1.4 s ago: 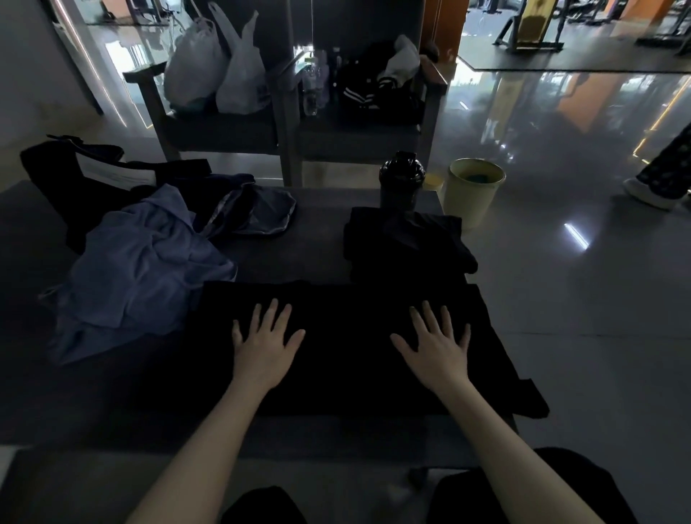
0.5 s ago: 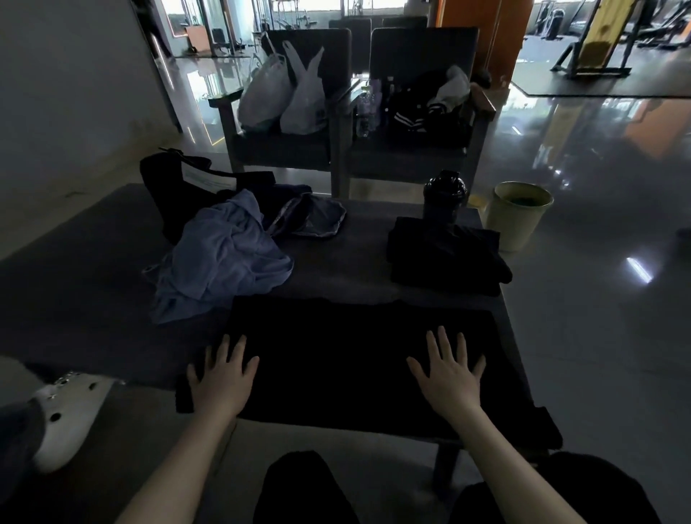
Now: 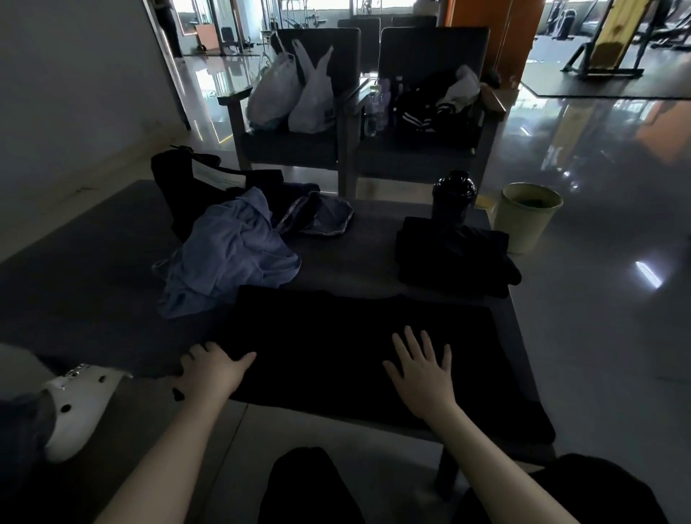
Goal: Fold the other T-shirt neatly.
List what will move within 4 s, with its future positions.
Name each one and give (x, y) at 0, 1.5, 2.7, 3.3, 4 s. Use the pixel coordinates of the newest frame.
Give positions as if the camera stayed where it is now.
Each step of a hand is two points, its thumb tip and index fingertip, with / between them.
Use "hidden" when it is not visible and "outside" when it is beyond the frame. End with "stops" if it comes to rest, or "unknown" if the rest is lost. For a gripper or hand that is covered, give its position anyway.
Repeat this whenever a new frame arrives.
black T-shirt: (362, 357) (404, 361) (375, 352) (355, 341) (356, 349)
left hand: (253, 350)/(203, 347) (341, 343)/(340, 316) (363, 321)/(358, 300) (319, 343)/(322, 319) (306, 414)/(332, 380)
right hand: (387, 357)/(398, 326) (391, 359)/(397, 329) (387, 356)/(406, 326) (383, 379)/(391, 343) (386, 421)/(391, 369)

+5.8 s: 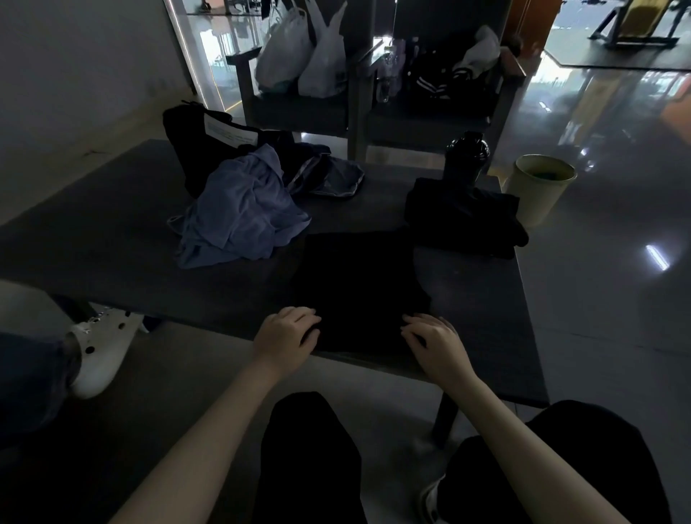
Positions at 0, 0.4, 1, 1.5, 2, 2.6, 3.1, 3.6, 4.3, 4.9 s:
black T-shirt: (361, 294) (360, 299) (355, 285) (353, 281) (343, 280) (354, 281) (368, 284) (447, 203) (459, 211) (456, 211)
left hand: (316, 334)/(315, 326) (301, 357)/(311, 332) (305, 270)/(305, 269) (309, 252)/(301, 252) (302, 256)/(292, 251) (324, 266)/(299, 247) (335, 264)/(312, 237) (406, 179)/(395, 149) (436, 179)/(415, 180) (442, 182)/(447, 186)
right hand: (404, 330)/(399, 329) (389, 373)/(395, 325) (400, 292)/(396, 277) (393, 256)/(394, 250) (363, 265)/(368, 250) (375, 276)/(394, 255) (400, 284)/(408, 256) (488, 205)/(501, 179) (494, 211)/(502, 200) (467, 205)/(463, 193)

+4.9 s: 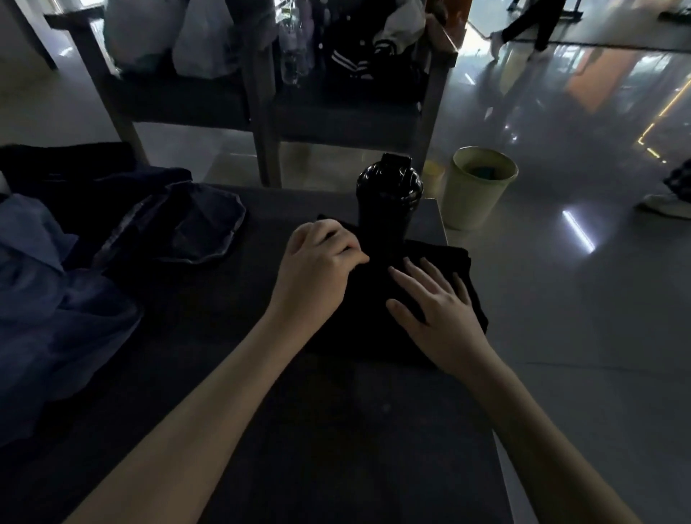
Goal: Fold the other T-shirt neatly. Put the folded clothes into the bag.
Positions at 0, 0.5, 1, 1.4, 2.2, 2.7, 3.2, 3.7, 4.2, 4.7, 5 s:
black T-shirt: (378, 303) (408, 285) (415, 283) (413, 263) (398, 259) (395, 185) (128, 83) outside outside outside outside
left hand: (349, 256)/(361, 255) (368, 328)/(373, 256) (400, 282)/(388, 275) (418, 254)/(410, 238) (376, 277)/(387, 247) (358, 239)/(372, 200) (81, 103)/(105, 13) outside outside outside outside
right hand: (393, 302)/(388, 261) (441, 314)/(445, 283) (449, 325)/(436, 329) (426, 252)/(438, 256) (399, 253)/(410, 262) (385, 199)/(393, 195) (120, 47)/(123, 43) outside outside outside outside

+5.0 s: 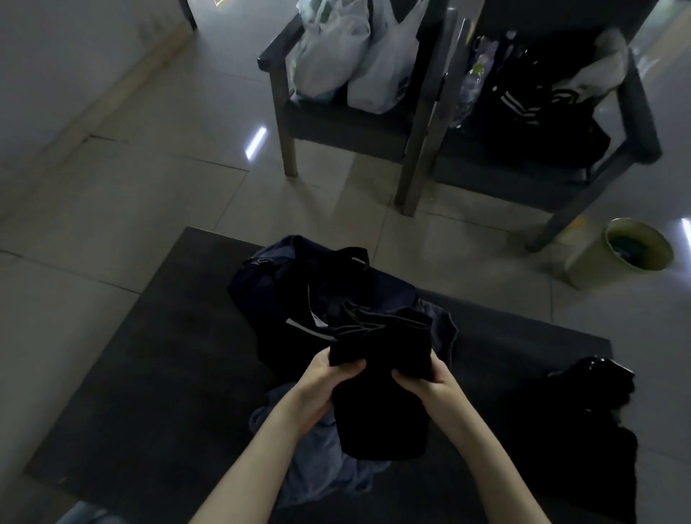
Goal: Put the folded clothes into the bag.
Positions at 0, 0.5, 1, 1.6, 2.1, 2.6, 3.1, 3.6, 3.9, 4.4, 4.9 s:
black T-shirt: (380, 384) (350, 396) (343, 394) (352, 399) (392, 397) (397, 389) (375, 325) (362, 309) (365, 296) (334, 254) (277, 298)
navy duffel bag: (302, 294) (302, 294) (302, 294) (302, 294) (302, 294) (302, 294) (321, 300) (322, 310) (320, 316) (308, 308) (333, 300)
left hand: (367, 365)/(374, 354) (330, 363)/(343, 348) (323, 349)/(335, 332) (339, 338)/(345, 328) (382, 355)/(388, 339) (384, 332)/(389, 323) (300, 284)/(308, 279) (304, 292)/(317, 288) (315, 276)/(311, 278) (299, 246)/(301, 250) (288, 242)/(290, 245)
right hand: (387, 374)/(386, 347) (379, 356)/(388, 327) (376, 390)/(376, 345) (395, 420)/(393, 409) (422, 342)/(415, 358) (397, 367)/(397, 343) (391, 325)/(395, 307) (372, 311)/(379, 301) (381, 303)/(385, 294) (345, 273)/(352, 253) (290, 325)/(296, 303)

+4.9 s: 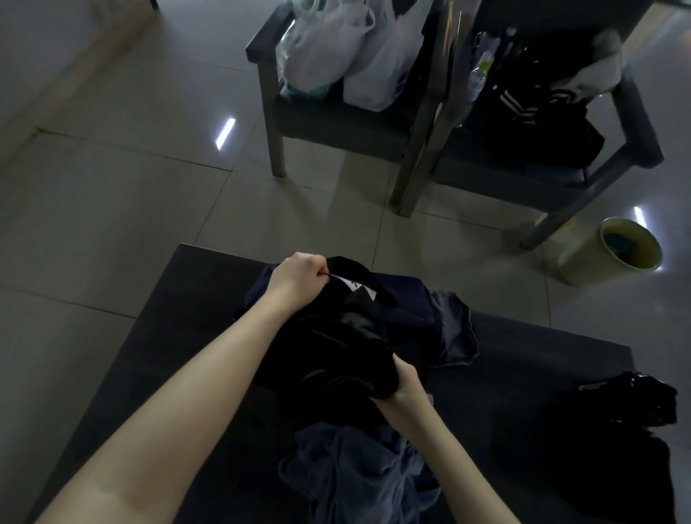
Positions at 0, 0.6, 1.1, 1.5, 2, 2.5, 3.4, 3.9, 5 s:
black T-shirt: (343, 357) (338, 331) (310, 327) (301, 313) (300, 320) stops
black shorts with SPORT logo: (615, 473) (615, 473) (615, 473) (615, 473) (615, 473) (615, 473) (615, 473) (609, 467) (597, 499)
navy duffel bag: (351, 319) (344, 326) (338, 326) (338, 325) (337, 326) (334, 321) stops
left hand: (323, 272)/(324, 274) (323, 273)/(322, 274) (257, 307)/(254, 303) (254, 293)/(254, 296) (278, 340)/(268, 329) (320, 351)/(312, 338) (611, 474)/(586, 447) (603, 444)/(579, 415) (597, 478)/(575, 450)
right hand: (350, 381)/(355, 354) (353, 325)/(357, 294) (333, 352)/(334, 317) (331, 324)/(323, 294) (327, 355)/(323, 338) (385, 386)/(390, 349) (644, 514)/(643, 485) (624, 490)/(627, 465) (627, 502)/(628, 487)

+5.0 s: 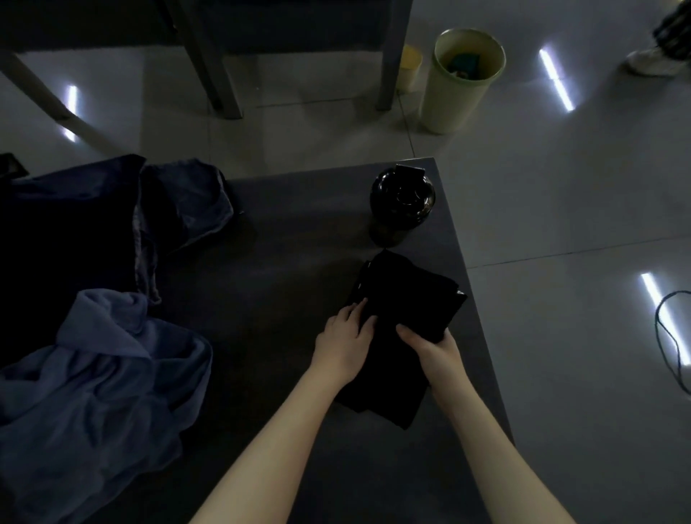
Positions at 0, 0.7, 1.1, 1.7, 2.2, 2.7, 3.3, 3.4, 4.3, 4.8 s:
black shorts with SPORT logo: (397, 335) (147, 323) outside outside outside outside outside outside outside outside
navy duffel bag: (70, 248) (70, 248) (57, 255) (98, 258) (110, 254) (113, 252) (103, 253) (111, 253) stops
left hand: (373, 313)/(364, 292) (6, 342)/(28, 309) outside outside outside outside outside outside outside outside
right hand: (396, 326)/(408, 308) (72, 340)/(50, 296) outside outside outside outside outside outside outside outside

